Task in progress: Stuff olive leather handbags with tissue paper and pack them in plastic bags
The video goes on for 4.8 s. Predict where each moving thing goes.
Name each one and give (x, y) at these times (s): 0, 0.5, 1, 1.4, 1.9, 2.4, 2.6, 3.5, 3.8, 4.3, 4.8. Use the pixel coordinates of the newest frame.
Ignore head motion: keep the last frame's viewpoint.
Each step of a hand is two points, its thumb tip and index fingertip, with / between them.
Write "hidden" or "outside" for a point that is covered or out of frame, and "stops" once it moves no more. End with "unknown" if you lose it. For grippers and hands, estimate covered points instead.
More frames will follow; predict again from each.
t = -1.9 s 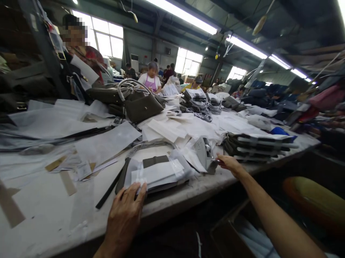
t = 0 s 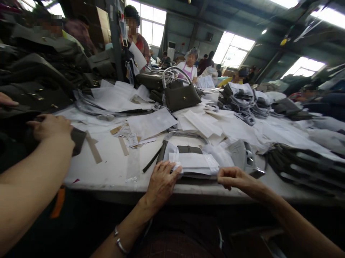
long strip of clear tape: (218, 181) (175, 163) (174, 165) (174, 164) (174, 164) (178, 159) (180, 169) stops
left hand: (174, 175)/(181, 168) (173, 179)/(181, 169) (171, 182)/(183, 170) (167, 181)/(183, 170) (168, 181)/(184, 170) (172, 188)/(181, 167) (172, 188)/(181, 167) (178, 174)/(180, 165) (178, 162)/(178, 160) (165, 138)/(169, 137) (169, 129)/(169, 127)
right hand: (218, 180)/(221, 185) (181, 169)/(184, 166) (181, 170)/(177, 168) (180, 170)/(177, 168) (177, 168)/(175, 165) (173, 154)/(169, 147) (175, 148)/(175, 145) (178, 158)/(177, 159) (186, 152)/(185, 147) (187, 156)/(184, 151) (187, 157)/(184, 151)

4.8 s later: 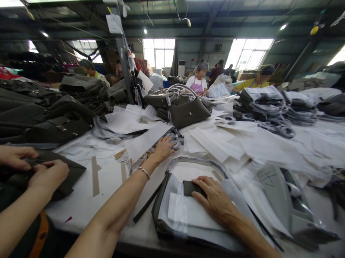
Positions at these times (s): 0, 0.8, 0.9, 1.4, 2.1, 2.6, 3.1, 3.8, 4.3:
olive handbag wrapped in white sheets: (198, 208) (193, 226) (197, 223) stops
coiled strap in plastic wrap: (174, 140) (186, 177) (186, 177) (187, 176) (183, 174) (182, 173) (178, 176) stops
small cardboard strip: hidden hidden hidden hidden hidden (201, 157) (194, 178) (189, 187) (187, 181)
left hand: (174, 151)/(175, 148) (158, 164)/(159, 165) (162, 165)/(162, 165) (186, 174)/(185, 162) (180, 169)/(182, 164) (180, 170)/(180, 167) (179, 171)/(181, 164) (178, 172)/(180, 168) (184, 169)/(183, 167)
right hand: (195, 192)/(192, 182) (195, 200)/(191, 192) (202, 187)/(199, 186) (225, 174)/(222, 174) (228, 173)/(226, 172) (200, 156)/(203, 156) (190, 179)/(189, 179) (188, 182)/(186, 186) (187, 173)/(183, 174)

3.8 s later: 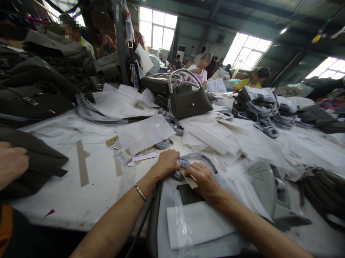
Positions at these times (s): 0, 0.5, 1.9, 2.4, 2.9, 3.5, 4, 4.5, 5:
olive handbag wrapped in white sheets: (197, 216) (197, 216) (200, 217) (202, 219) (200, 216) (201, 216) (202, 220) (203, 221) (202, 225)
coiled strap in plastic wrap: (182, 168) (184, 168) (182, 164) (188, 170) (187, 167) (187, 169) (189, 171) (188, 172) (184, 172)
small cardboard strip: (191, 181) (189, 174) (191, 170) (183, 152) (181, 153) (181, 156) (184, 161) hidden hidden
left hand: (178, 165)/(179, 161) (186, 163)/(184, 160) (186, 152)/(183, 158) (180, 154)/(182, 154) (179, 154)/(178, 155) (185, 164)/(180, 155) (187, 170)/(185, 165) (185, 168)/(184, 164) (185, 166)/(182, 162)
right hand: (189, 175)/(188, 179) (189, 166)/(184, 167) (193, 159)/(186, 157) (187, 163)/(182, 162) (182, 158)/(186, 158) (184, 159)/(185, 161) (190, 161)/(185, 163) (191, 163)/(184, 164) (198, 175)/(183, 164)

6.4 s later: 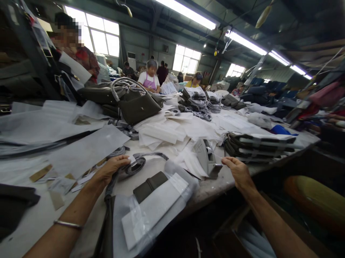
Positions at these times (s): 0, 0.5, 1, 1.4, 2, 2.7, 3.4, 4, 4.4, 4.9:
olive handbag wrapped in white sheets: (153, 205) (157, 205) (155, 209) (156, 207) (158, 203) (168, 197) (161, 198) (167, 194) (168, 195) (165, 197)
coiled strap in plastic wrap: (135, 165) (137, 163) (136, 162) (132, 165) (131, 168) (158, 160) stops
short piece of clear tape: (220, 161) (206, 177) (134, 166) (135, 161) hidden hidden hidden hidden hidden hidden
hang tag with string: hidden hidden hidden hidden hidden hidden hidden hidden (101, 170) (76, 189)
left hand: (133, 161)/(131, 161) (133, 162)/(132, 160) (132, 164)/(131, 160) (131, 163)/(131, 161) (128, 160)/(128, 162) (96, 164)/(99, 161) (103, 180)/(106, 178) (105, 164)/(102, 162) (108, 159)/(104, 156) (89, 162)/(85, 169)
right hand: (221, 159)/(222, 160) (207, 174)/(207, 173) (132, 164)/(138, 169) (133, 163)/(143, 159) (132, 162)/(130, 156) (158, 153)/(158, 155) (133, 209)/(127, 191) (135, 241)/(118, 232) (135, 250)/(115, 231) (122, 181)/(122, 176)

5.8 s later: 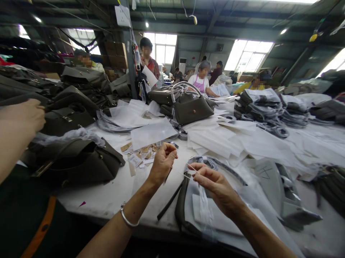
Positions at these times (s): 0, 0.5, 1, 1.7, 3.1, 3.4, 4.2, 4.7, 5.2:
coiled strap in plastic wrap: (208, 163) (208, 163) (208, 163) (208, 163) (208, 163) (208, 163) (208, 163) (202, 168) (200, 167)
hang tag with string: (170, 168) (227, 192) hidden hidden (181, 163) (186, 161) hidden hidden hidden
left hand: (178, 150)/(174, 151) (185, 160)/(186, 159) (189, 166)/(191, 164) (183, 156)/(182, 164) (180, 153)/(181, 157) (187, 161)/(189, 164) (188, 164)/(184, 169) (184, 164)/(178, 165) (203, 164)/(202, 161)
right hand: (196, 176)/(198, 182) (209, 161)/(210, 163) (189, 170)/(189, 172) (192, 175)/(188, 171) (180, 162)/(180, 165) (183, 164)/(183, 158) unknown

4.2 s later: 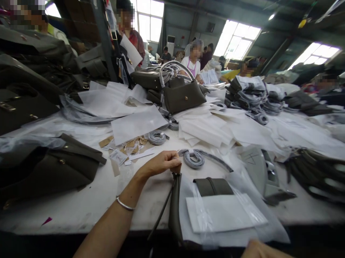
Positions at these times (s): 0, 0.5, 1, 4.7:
olive handbag wrapped in white sheets: (218, 206) (213, 202) (214, 201) hidden
left hand: (182, 160)/(177, 166) (176, 158)/(169, 159) (195, 156)/(194, 152) (199, 149)/(201, 150)

